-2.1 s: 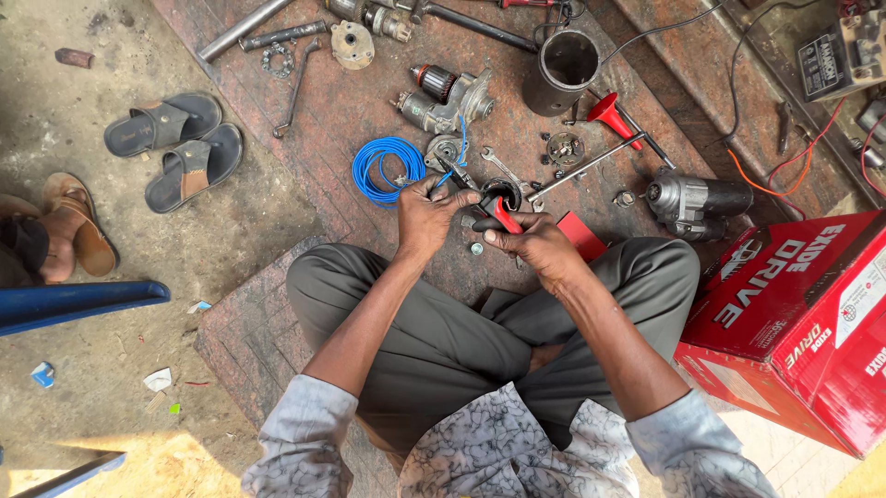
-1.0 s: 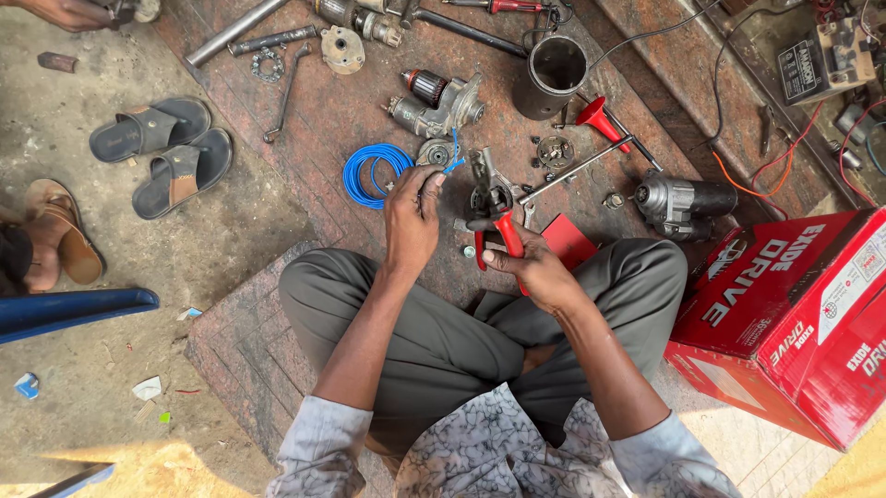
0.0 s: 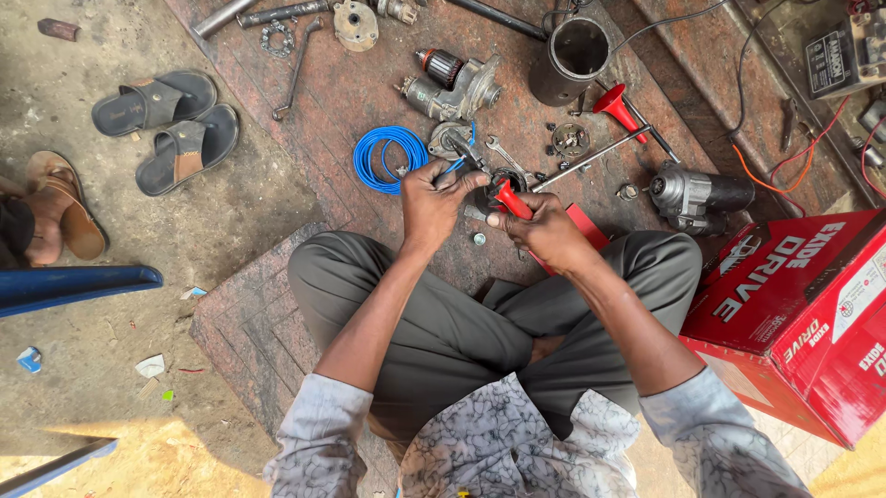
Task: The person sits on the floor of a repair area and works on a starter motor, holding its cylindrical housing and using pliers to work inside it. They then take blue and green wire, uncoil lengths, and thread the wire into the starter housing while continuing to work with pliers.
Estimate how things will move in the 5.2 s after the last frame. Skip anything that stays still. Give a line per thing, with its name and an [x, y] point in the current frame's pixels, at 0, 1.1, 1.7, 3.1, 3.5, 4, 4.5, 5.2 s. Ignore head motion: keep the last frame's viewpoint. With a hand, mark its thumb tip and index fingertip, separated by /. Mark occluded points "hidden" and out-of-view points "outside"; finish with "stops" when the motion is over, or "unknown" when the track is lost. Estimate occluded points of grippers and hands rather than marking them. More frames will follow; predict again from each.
red-handled pliers: [496, 187] [645, 207] stops
coil of blue wire: [390, 158] [413, 160] [424, 158] [442, 162] [437, 161] [437, 161] [435, 160] [434, 195]
left hand: [485, 176]/[449, 191] [485, 189]/[490, 173] [495, 221]/[507, 202] [507, 230]/[511, 216] [502, 229]/[505, 215] [508, 231]/[509, 220] [510, 227]/[506, 219] [532, 222]/[531, 224]
right hand: [489, 221]/[496, 223] [535, 207]/[550, 174] [522, 216]/[525, 210] [529, 237]/[536, 225] [537, 234]/[543, 217] [536, 232]/[542, 230] [579, 199]/[557, 219] [626, 188]/[605, 204]

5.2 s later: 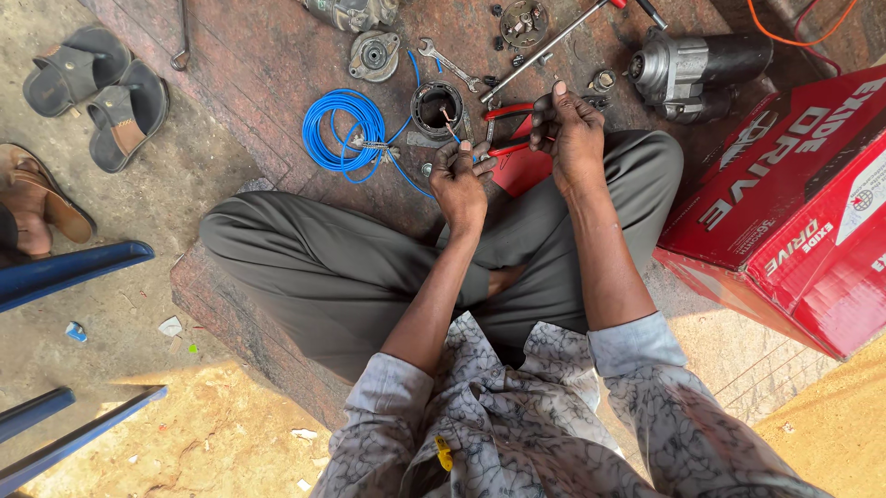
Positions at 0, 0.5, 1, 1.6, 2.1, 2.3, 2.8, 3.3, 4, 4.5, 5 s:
red-handled pliers: [523, 125] [523, 125] [523, 125] [523, 125] [523, 125] [523, 125] [523, 125] [523, 125] [523, 125] [523, 125] [540, 109]
left hand: [464, 143]/[468, 144] [464, 146]/[464, 142] [464, 143]/[461, 139] [464, 142]/[458, 134] [464, 141]/[459, 136] [465, 141]/[460, 135] [464, 142]/[458, 136] [448, 159]/[433, 149] [439, 160]/[438, 138] [377, 119]/[378, 110] [277, 76]/[273, 46]
right hand: [563, 84]/[542, 108] [562, 84]/[540, 109] [560, 84]/[539, 108] [559, 84]/[539, 110] [558, 84]/[539, 110] [558, 85]/[539, 110] [556, 87]/[538, 110] [511, 111]/[507, 122] [483, 134]/[481, 136] [495, 121]/[497, 113] [498, 116]/[528, 104]

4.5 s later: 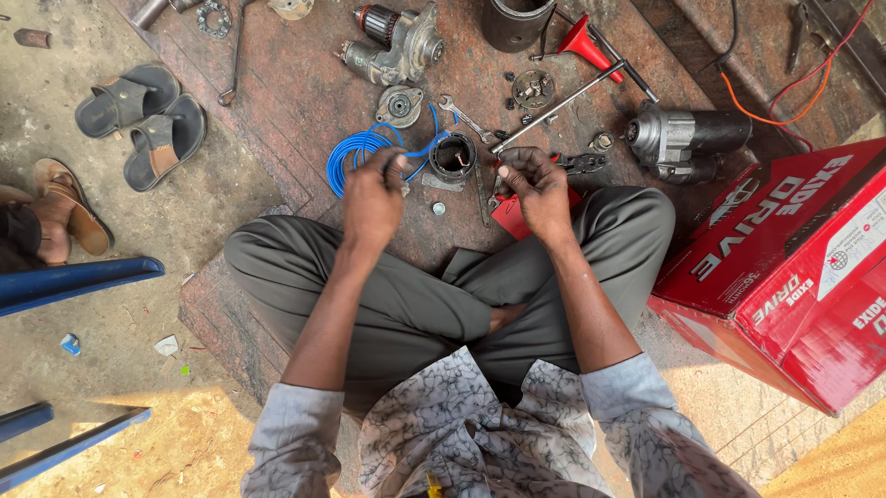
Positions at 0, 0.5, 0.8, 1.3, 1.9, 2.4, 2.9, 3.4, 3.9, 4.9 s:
red-handled pliers: [568, 165] [553, 163] [541, 155] [573, 159] [646, 101] [605, 115] [606, 108] [560, 126] [506, 213] [552, 147]
coil of blue wire: [360, 163] [363, 166] [361, 162] [364, 163] [257, 98] stops
left hand: [398, 159]/[400, 152] [313, 117]/[314, 91] [313, 118]/[305, 101] [407, 191]/[370, 162] [341, 117]/[287, 87] [350, 115]/[318, 94] [359, 121]/[334, 103] [412, 135]/[401, 108] [440, 170]/[450, 147] [433, 187]/[426, 132]
right hand: [503, 169]/[506, 162] [505, 166]/[533, 158] [508, 178]/[542, 152] [580, 147]/[605, 133] [598, 94]/[637, 78] [581, 108]/[605, 88] [612, 105]/[617, 81] [556, 113]/[553, 102] [520, 198]/[510, 197] [479, 193]/[491, 189]

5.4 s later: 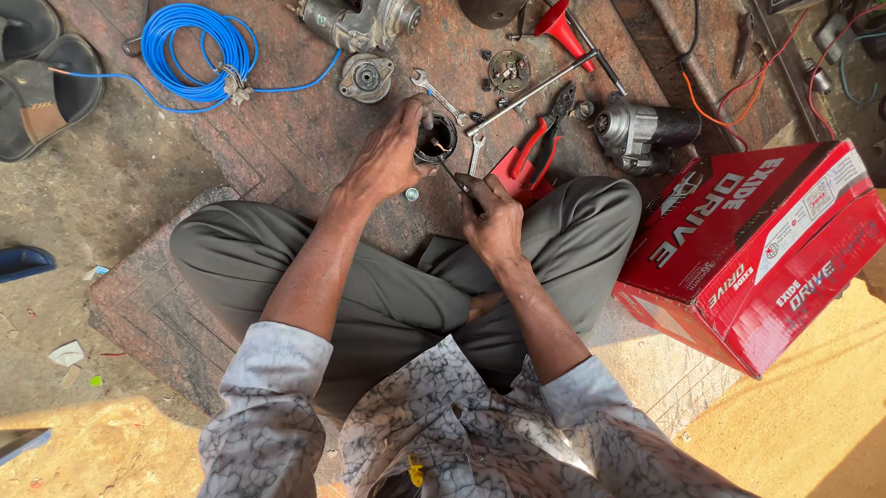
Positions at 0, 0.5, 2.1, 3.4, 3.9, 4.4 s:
thin metal hacksaw blade: [455, 181] [456, 178] [450, 165] hidden [495, 129] [462, 157]
right hand: [462, 198]/[459, 173] [461, 197]/[459, 171] [452, 172]/[448, 152] [362, 125]/[363, 94] [493, 144]/[500, 134] [466, 170]/[466, 172]

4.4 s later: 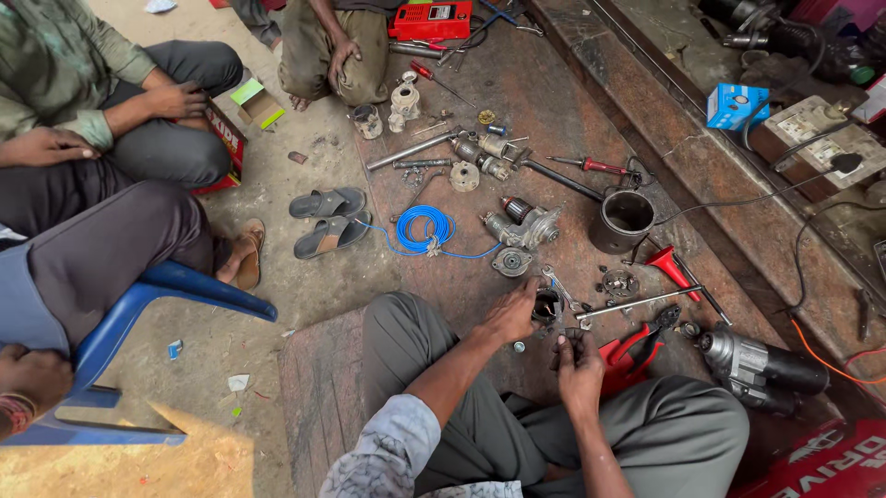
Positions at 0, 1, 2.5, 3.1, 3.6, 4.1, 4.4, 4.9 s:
thin metal hacksaw blade: [561, 325] [560, 318] [548, 332] [550, 334] [579, 318] [589, 319] [584, 320] [584, 324]
left hand: [539, 326]/[536, 284] [539, 323]/[538, 275] [537, 327]/[539, 276] [535, 325]/[538, 277] [495, 269]/[474, 238] [479, 259]/[470, 235] [531, 266]/[550, 236] [726, 334]/[716, 320]
right hand: [562, 338]/[562, 340] [560, 325]/[567, 323] [549, 344]/[556, 339] [549, 341]/[558, 338] [575, 326]/[578, 334] [591, 330]/[591, 336] [586, 327]/[585, 331] [586, 327]/[584, 329]

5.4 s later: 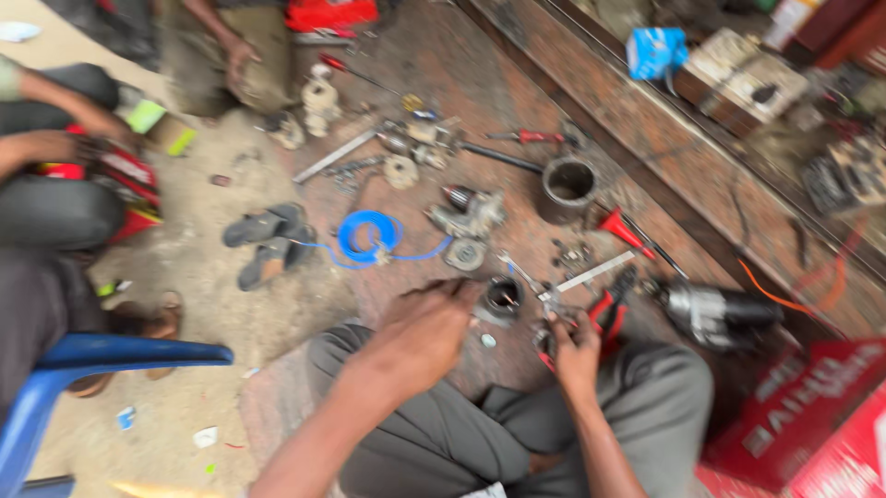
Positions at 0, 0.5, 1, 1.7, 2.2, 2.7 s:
thin metal hacksaw blade: [551, 307] [537, 304] [530, 321] [514, 324] [479, 344] [474, 344]
left hand: [455, 328]/[474, 291] [494, 318]/[488, 258] [504, 319]/[494, 268] [500, 317]/[494, 267] [404, 252]/[397, 238] [290, 275]/[289, 276]
right hand: [551, 312]/[553, 312] [543, 319]/[550, 311] [528, 332]/[536, 318] [515, 340]/[519, 329] [511, 335]/[518, 324] [522, 330]/[522, 327]

